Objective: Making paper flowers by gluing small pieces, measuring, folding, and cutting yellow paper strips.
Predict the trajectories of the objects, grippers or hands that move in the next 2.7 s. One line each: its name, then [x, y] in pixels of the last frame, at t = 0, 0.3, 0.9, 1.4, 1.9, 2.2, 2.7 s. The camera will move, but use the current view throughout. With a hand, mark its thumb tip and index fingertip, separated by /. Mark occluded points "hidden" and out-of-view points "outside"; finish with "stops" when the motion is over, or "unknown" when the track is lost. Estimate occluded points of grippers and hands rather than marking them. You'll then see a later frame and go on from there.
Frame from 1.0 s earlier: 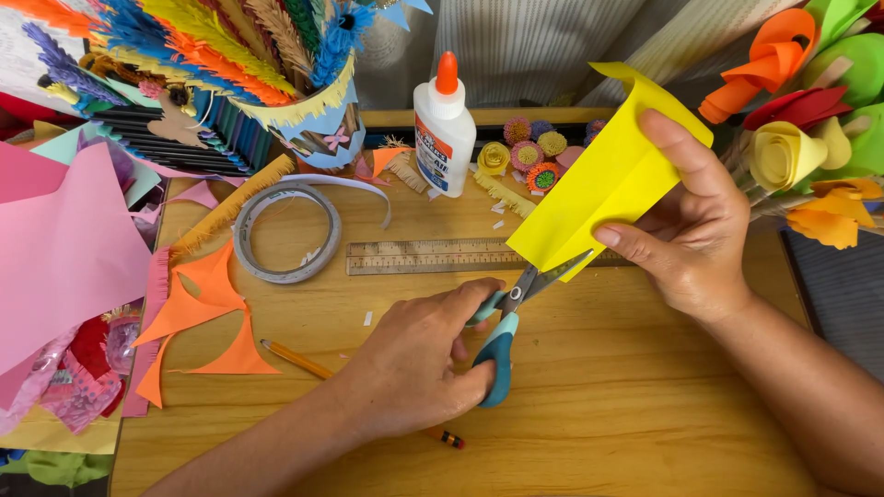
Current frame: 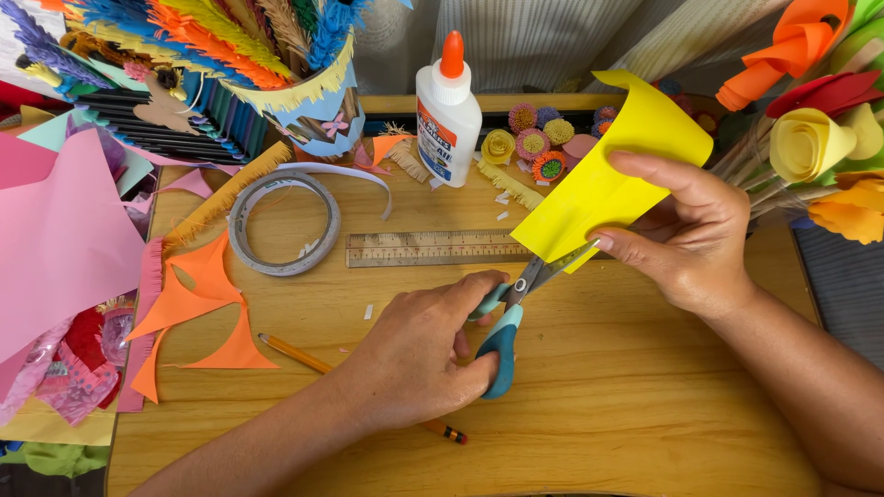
yellow paper sheet: [613, 177] [612, 176] [614, 178] [617, 177] [607, 184] [594, 190] [597, 187]
left hand: [491, 359]/[509, 288] [491, 359]/[508, 291] [489, 355]/[509, 303] [492, 351]/[513, 308] [490, 353]/[512, 309] [495, 364]/[499, 328] [503, 360]/[512, 329]
right hand: [591, 241]/[610, 166] [591, 244]/[609, 168] [591, 249]/[611, 174] [593, 249]/[613, 171] [609, 230]/[637, 140] [592, 256]/[613, 165] [595, 254]/[618, 162]

